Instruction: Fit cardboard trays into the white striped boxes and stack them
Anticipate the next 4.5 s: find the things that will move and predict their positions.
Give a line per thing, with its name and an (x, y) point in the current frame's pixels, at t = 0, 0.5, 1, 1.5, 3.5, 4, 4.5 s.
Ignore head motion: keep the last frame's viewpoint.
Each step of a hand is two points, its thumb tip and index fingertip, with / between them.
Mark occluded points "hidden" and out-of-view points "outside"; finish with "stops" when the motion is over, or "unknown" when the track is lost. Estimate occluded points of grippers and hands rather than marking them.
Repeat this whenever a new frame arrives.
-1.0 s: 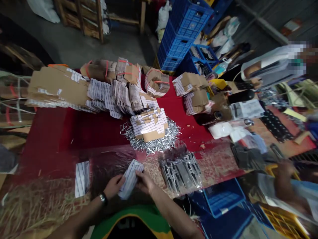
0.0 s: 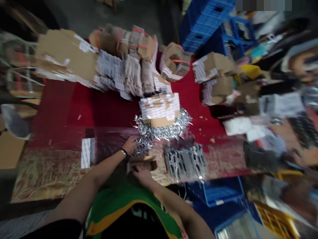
white striped cardboard box: (142, 165) (144, 167) (141, 165) (140, 171) (99, 153) stops
white striped cardboard box: hidden hidden hidden hidden (152, 175) (135, 200) (161, 164)
bagged metal hardware piece: hidden (176, 161) (145, 180) hidden hidden hidden hidden
left hand: (138, 145)/(139, 146) (124, 156)/(123, 156) (132, 173)/(133, 166) (130, 173)/(133, 164) (143, 169)/(143, 159) (129, 203)/(131, 192) (146, 160)/(147, 159)
right hand: (135, 174)/(132, 174) (170, 171)/(169, 165) (143, 181)/(145, 170) (147, 175)/(148, 169) (162, 170)/(160, 159) (141, 205)/(141, 193) (150, 173)/(151, 170)

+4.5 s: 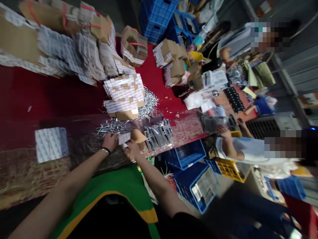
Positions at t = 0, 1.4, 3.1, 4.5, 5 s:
white striped cardboard box: (131, 137) (121, 151) (71, 140) stops
white striped cardboard box: hidden hidden (120, 149) (130, 143) (122, 146)
bagged metal hardware piece: hidden hidden (147, 144) (149, 136) (133, 154)
left hand: (118, 139)/(119, 139) (113, 155)/(116, 146) (107, 147)/(108, 141) (113, 143)/(112, 143) (113, 155)/(112, 149)
right hand: (123, 149)/(124, 146) (128, 155)/(127, 145) (130, 144)/(129, 138) (145, 146)/(145, 141) (130, 158)/(129, 149)

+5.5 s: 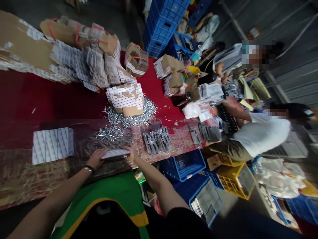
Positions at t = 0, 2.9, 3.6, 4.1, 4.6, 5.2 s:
white striped cardboard box: (115, 154) (78, 140) stops
white striped cardboard box: hidden (127, 138) (129, 143) (123, 149) (126, 152) (127, 152)
left hand: (106, 159)/(109, 149) (101, 139)/(100, 139) (122, 146)/(121, 146) (113, 155)/(114, 153) (116, 152)/(121, 144) (125, 159)/(127, 147)
right hand: (123, 157)/(123, 149) (115, 149)/(115, 147) unknown

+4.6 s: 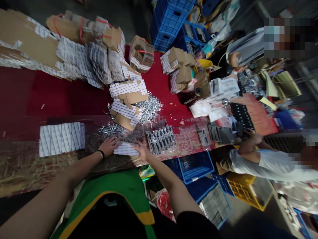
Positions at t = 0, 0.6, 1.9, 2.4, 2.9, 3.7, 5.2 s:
white striped cardboard box: (126, 149) (127, 149) hidden hidden (87, 135) stops
white striped cardboard box: hidden hidden hidden hidden (109, 169) (130, 137) (122, 148)
left hand: (117, 149)/(122, 141) (125, 156)/(129, 144) unknown

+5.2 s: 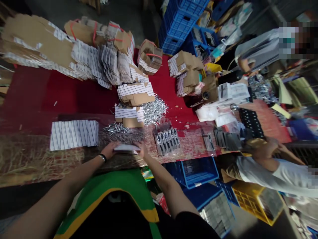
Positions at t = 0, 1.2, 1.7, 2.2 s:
white striped cardboard box: (127, 148) (99, 130) (86, 134) (86, 134)
white striped cardboard box: (129, 115) (126, 115) (121, 131) (114, 153)
left hand: (118, 152)/(121, 143) (103, 134)/(93, 128) (103, 129)/(95, 123) (105, 150)/(105, 144)
right hand: (134, 155)/(132, 145) (132, 121)/(144, 112) unknown

